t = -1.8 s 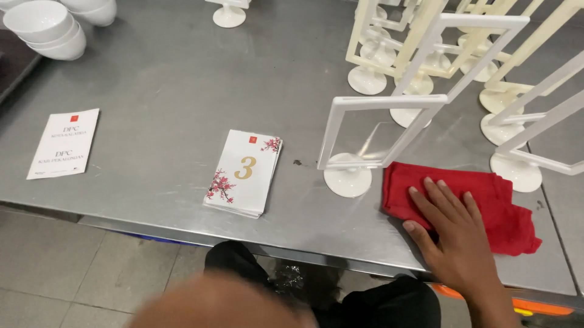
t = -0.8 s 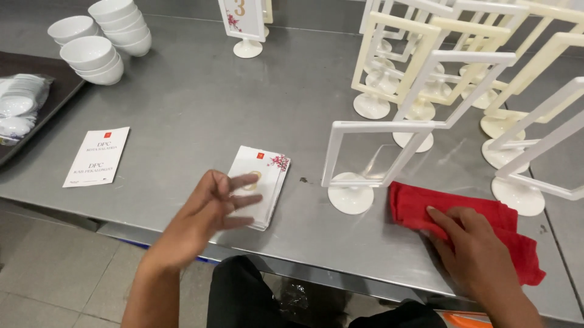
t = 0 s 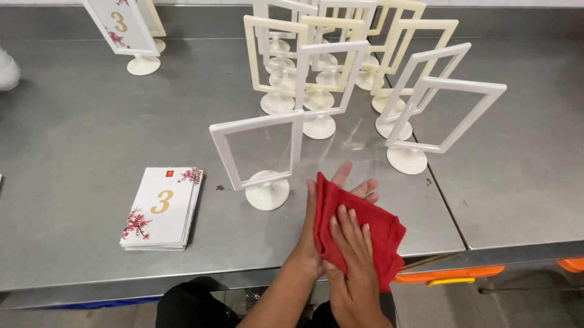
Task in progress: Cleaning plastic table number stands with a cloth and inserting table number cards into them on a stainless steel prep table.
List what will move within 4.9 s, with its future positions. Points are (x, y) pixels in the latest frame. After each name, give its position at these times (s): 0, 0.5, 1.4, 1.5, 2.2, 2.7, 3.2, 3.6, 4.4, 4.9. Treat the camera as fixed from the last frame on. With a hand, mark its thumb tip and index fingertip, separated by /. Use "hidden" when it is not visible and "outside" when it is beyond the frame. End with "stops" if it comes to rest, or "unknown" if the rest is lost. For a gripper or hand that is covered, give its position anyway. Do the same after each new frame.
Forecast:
red cloth: (358, 230) (361, 192) (369, 201) (360, 219) (351, 224) (373, 196) (456, 192) (356, 229) (339, 222) (345, 229)
left hand: (312, 180)/(349, 164) (312, 185)/(351, 174) (318, 184)/(356, 179) (321, 187)/(351, 176) (324, 182)/(355, 182) (332, 183)/(355, 171) (339, 186)/(346, 166) (308, 176)/(350, 163) (323, 191)/(352, 172) (319, 184)/(342, 169)
right hand: (327, 258)/(332, 218) (344, 183)/(352, 157) (340, 197)/(342, 168) (329, 231)/(329, 197) (325, 238)/(322, 203) (350, 184)/(354, 158) (480, 190)/(463, 181) (324, 246)/(323, 209) (315, 233)/(310, 198) (319, 236)/(318, 202)

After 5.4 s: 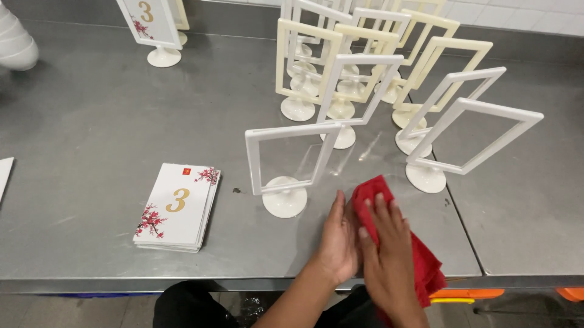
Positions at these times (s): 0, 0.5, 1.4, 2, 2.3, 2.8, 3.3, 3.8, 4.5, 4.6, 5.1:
red cloth: (397, 239) (391, 220) (369, 222) stops
white plastic frame stand: (290, 169) (290, 169) (290, 169) (286, 166) (287, 167) (289, 166) (291, 165) (290, 165) (291, 152) (289, 144) (291, 143)
clear plastic sheet: (358, 230) (357, 234) (348, 215) (341, 74) (340, 76) (324, 96) (304, 121) (279, 155) (291, 141) (290, 133) (292, 134)
left hand: (341, 190)/(385, 195) (362, 214)/(369, 192) (293, 223)/(282, 171) (257, 141)/(264, 122) (259, 141)/(265, 124) (268, 144)/(271, 149) (266, 143)/(269, 149) (264, 173)/(267, 173) (270, 169)/(271, 167) (271, 163)/(271, 161) (208, 175)/(186, 148)
right hand: (362, 231)/(362, 200) (364, 197)/(362, 171) (374, 203)/(371, 203) (353, 92)/(352, 91) (349, 94)/(349, 94) (329, 121)/(324, 110) (336, 89)/(340, 45) (326, 128)/(317, 109) (322, 142)/(332, 107) (321, 135)/(331, 101) (365, 212)/(377, 176)

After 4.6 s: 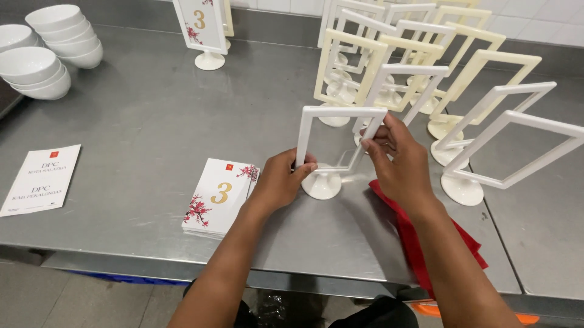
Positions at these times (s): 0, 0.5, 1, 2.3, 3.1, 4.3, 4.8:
red cloth: (423, 235) (423, 235) (423, 235) (454, 249) (432, 231) (408, 230) (441, 199)
number 3 card with blossoms: (221, 195) (221, 195) (221, 194) (395, 231) (390, 230) (393, 237) (400, 245)
left hand: (314, 166)/(313, 165) (255, 174)/(237, 148) (216, 186)/(197, 185) (367, 208)/(400, 211) (367, 195)/(405, 206) (370, 199)/(405, 202) (398, 208)/(401, 195)
right hand: (366, 142)/(379, 111) (403, 221)/(417, 186) (399, 231)/(406, 208) (440, 255)/(454, 240) (391, 215)/(399, 185) (365, 225)/(364, 191) (422, 189)/(418, 175)

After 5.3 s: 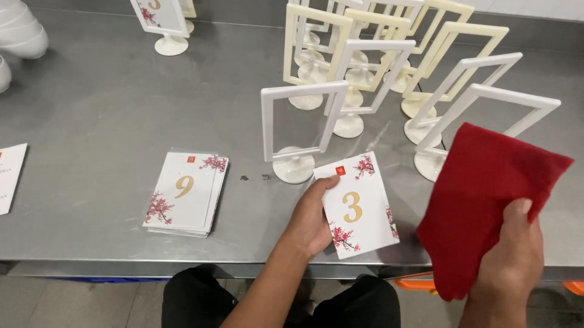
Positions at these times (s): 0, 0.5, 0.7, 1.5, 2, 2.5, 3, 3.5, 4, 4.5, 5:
red cloth: (484, 202) (356, 225) (367, 212) (377, 212) (365, 213) (366, 229) (397, 203) (363, 197) stops
number 3 card with blossoms: (355, 206) (349, 208) (347, 212) (347, 208) (355, 210) (363, 207) (327, 218) (332, 169) (313, 96) (332, 51) (302, 71)
left hand: (339, 180)/(354, 175) (322, 182)/(366, 175) (319, 173)/(359, 166) (324, 171)/(366, 172) (329, 180)/(373, 179) (335, 184)/(376, 192) (324, 221)/(338, 211) (312, 178)/(329, 174) (273, 115)/(286, 108) (296, 121)/(273, 56) (258, 87)/(291, 76)
right hand: (518, 200)/(494, 192) (322, 232)/(321, 194) (339, 198)/(342, 164) (350, 193)/(353, 162) (338, 190)/(338, 159) (343, 211)/(343, 175) (374, 184)/(374, 158) (343, 206)/(342, 201) (350, 139)/(342, 134) (345, 123)/(344, 115) (346, 105)/(362, 54)

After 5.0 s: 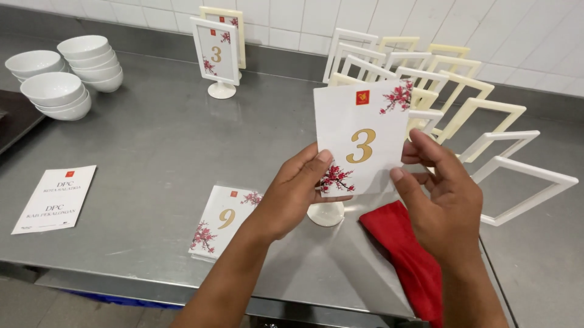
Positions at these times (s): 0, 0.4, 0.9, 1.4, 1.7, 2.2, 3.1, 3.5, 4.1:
white plastic frame stand: (328, 202) (328, 202) (342, 182) stops
number 3 card with blossoms: (362, 141) (432, 94) (400, 103) (383, 123) (394, 123) (395, 130) (390, 121) (378, 132) (361, 129)
left hand: (330, 153)/(351, 143) (340, 157)/(325, 117) (335, 160)/(336, 159) (336, 158)/(337, 155) (338, 157)/(339, 156) (338, 154)/(341, 157) (337, 159)/(339, 156) (335, 160)/(338, 157) (334, 163)/(337, 161)
right hand: (397, 172)/(412, 133) (413, 128)/(417, 130) (397, 130)/(399, 120) (394, 142)/(392, 125) (399, 142)/(399, 130) (394, 145)/(395, 138) (389, 141)/(389, 149) (382, 151)/(381, 156) (393, 135)/(432, 79)

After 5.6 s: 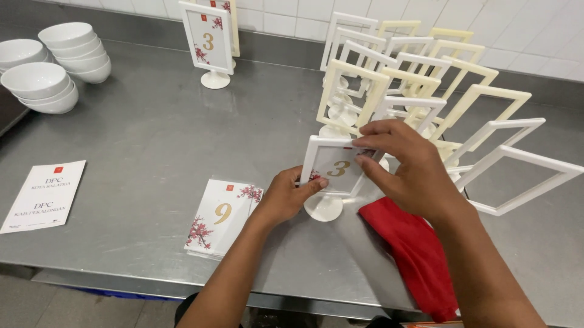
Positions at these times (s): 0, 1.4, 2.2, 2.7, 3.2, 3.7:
red cloth: (413, 253) (413, 253) (413, 253) (465, 255) (405, 274) (436, 265)
clear plastic sheet: (223, 214) (223, 216) (199, 254) (360, 272) (398, 260) (388, 255)
left hand: (324, 180)/(327, 181) (223, 208)/(196, 215) (190, 235)/(193, 246) (369, 258)/(370, 226) (368, 215)/(408, 215) (362, 211)/(395, 214)
right hand: (359, 160)/(353, 142) (392, 221)/(395, 204) (382, 268)/(396, 227) (466, 259)/(458, 264) (380, 265)/(382, 232) (434, 243)/(432, 230)

